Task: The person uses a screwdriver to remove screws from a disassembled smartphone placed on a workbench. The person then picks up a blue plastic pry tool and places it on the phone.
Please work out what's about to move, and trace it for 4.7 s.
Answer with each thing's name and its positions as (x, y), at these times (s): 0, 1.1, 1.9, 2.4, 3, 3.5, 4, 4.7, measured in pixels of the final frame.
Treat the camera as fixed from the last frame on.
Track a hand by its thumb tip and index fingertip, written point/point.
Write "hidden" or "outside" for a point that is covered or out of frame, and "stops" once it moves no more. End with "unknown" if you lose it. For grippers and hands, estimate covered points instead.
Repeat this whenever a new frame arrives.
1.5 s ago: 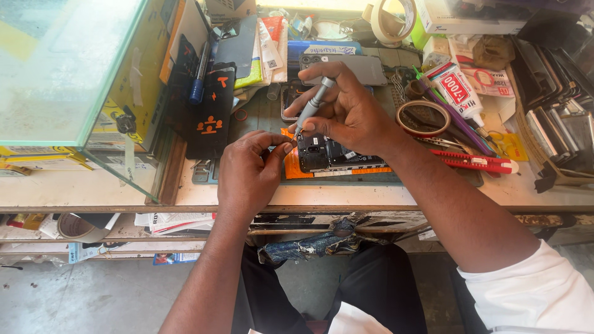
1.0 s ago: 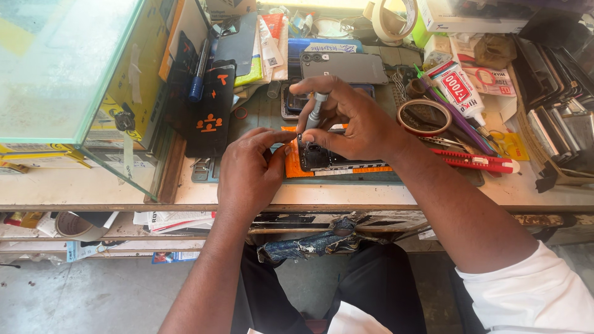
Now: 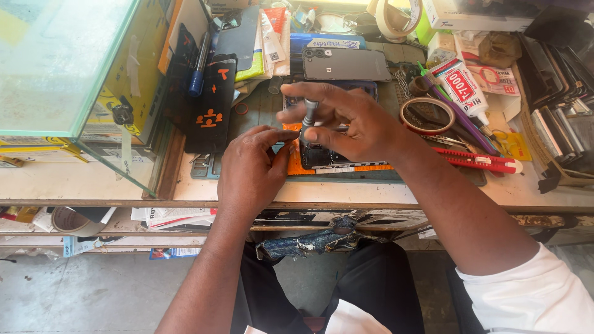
grey precision screwdriver: (308, 118) (314, 117) (364, 55) (360, 64) (318, 101) (314, 102) stops
right hand: (303, 138)/(292, 94) (304, 138)/(290, 98) (353, 62)/(365, 28) (351, 70)/(357, 31) (313, 117)/(314, 74) (311, 113)/(309, 74) (313, 113)/(312, 69) (312, 116)/(304, 67)

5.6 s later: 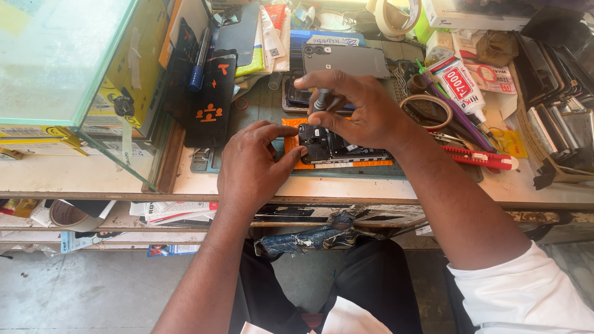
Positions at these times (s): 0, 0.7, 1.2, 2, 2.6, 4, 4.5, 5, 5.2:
grey precision screwdriver: (319, 105) (316, 100) (319, 102) (349, 70) (362, 67) (406, 44) (418, 112) (406, 126) (402, 127)
left hand: (304, 151)/(292, 134) (301, 151)/(290, 134) (300, 152)/(291, 135) (299, 153)/(291, 135) (300, 152)/(289, 136) (314, 174)/(300, 111) (298, 167)/(296, 111) (296, 167)/(291, 115) (297, 167)/(290, 115)
right hand: (311, 121)/(302, 80) (312, 118)/(300, 73) (309, 117)/(300, 85) (337, 80)/(348, 40) (349, 75)/(359, 29) (391, 47)/outside (406, 111)/(432, 71) (392, 128)/(413, 90) (390, 130)/(409, 92)

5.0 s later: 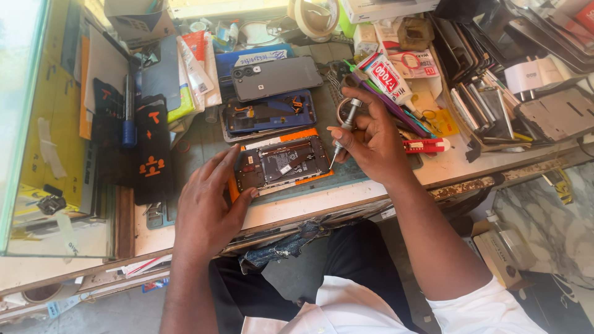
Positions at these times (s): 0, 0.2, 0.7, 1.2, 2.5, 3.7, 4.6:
grey precision screwdriver: (346, 127) (344, 128) (343, 129) (346, 147) (347, 150) stops
left hand: (252, 191)/(233, 143) (252, 191)/(233, 144) (252, 191)/(234, 145) (254, 190)/(236, 145) (254, 187)/(235, 145) (256, 190)/(191, 127) (256, 191)/(203, 128)
right hand: (334, 132)/(346, 91) (332, 134)/(343, 93) (332, 139)/(345, 95) (338, 158)/(344, 120) (339, 161)/(342, 125) (340, 164)/(343, 127) (337, 165)/(344, 127)

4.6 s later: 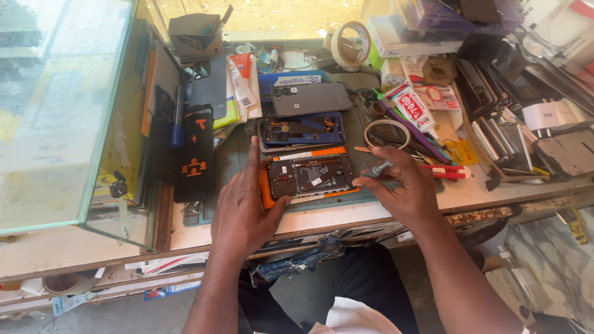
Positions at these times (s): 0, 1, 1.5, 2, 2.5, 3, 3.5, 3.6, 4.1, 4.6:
grey precision screwdriver: (375, 172) (366, 174) (354, 115) (354, 109) (383, 149) (370, 154) (368, 154) (367, 154) (363, 154) (354, 151)
left hand: (285, 200)/(246, 135) (284, 199)/(246, 137) (283, 200)/(254, 140) (282, 200)/(262, 147) (284, 201)/(270, 157) stops
right hand: (364, 182)/(376, 146) (360, 182)/(367, 150) (347, 123)/(363, 89) (342, 116)/(361, 85) (372, 156)/(396, 118) (360, 161)/(378, 129) (359, 162)/(375, 128) (360, 162)/(374, 126) (352, 161)/(367, 127) (350, 161)/(349, 133)

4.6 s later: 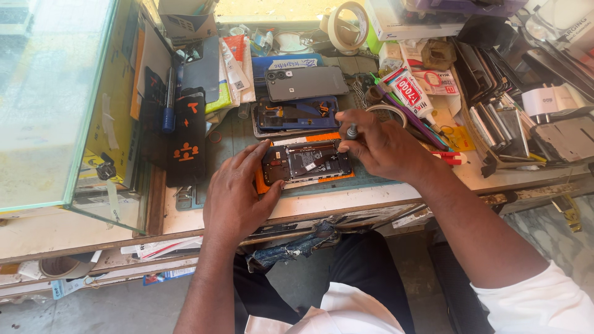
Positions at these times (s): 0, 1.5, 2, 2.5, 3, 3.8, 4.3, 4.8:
right hand: (346, 144)/(346, 114) (342, 136)/(357, 98) (345, 139)/(347, 103) (343, 137)/(344, 101) (344, 147)/(348, 104) (342, 142)/(342, 107) stops

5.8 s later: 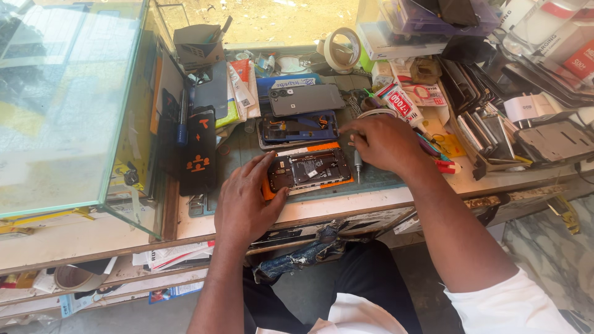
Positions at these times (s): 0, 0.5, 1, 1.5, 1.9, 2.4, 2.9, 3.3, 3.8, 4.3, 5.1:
blue phone back cover: (299, 127) (299, 127) (299, 127) (299, 127) (299, 127) (299, 127) (300, 129) (302, 133) (296, 154) (294, 155) (306, 134)
left hand: (284, 191)/(269, 151) (284, 191)/(269, 150) (284, 191)/(269, 151) (284, 192)/(269, 150) (283, 192)/(269, 152) (283, 192)/(269, 151) (284, 193)/(269, 152) (285, 189)/(266, 155) (266, 168)/(255, 152) (258, 166)/(255, 162) (265, 167)/(253, 154)
right hand: (351, 135)/(343, 128) (324, 129)/(327, 124) (330, 118)/(330, 119) (331, 114)/(332, 112) (333, 114)/(332, 113) (344, 102)/(339, 112) (317, 144)/(320, 139) (326, 155)/(331, 149) (321, 176)/(323, 169) (336, 142)/(336, 127) (346, 133)/(348, 130)

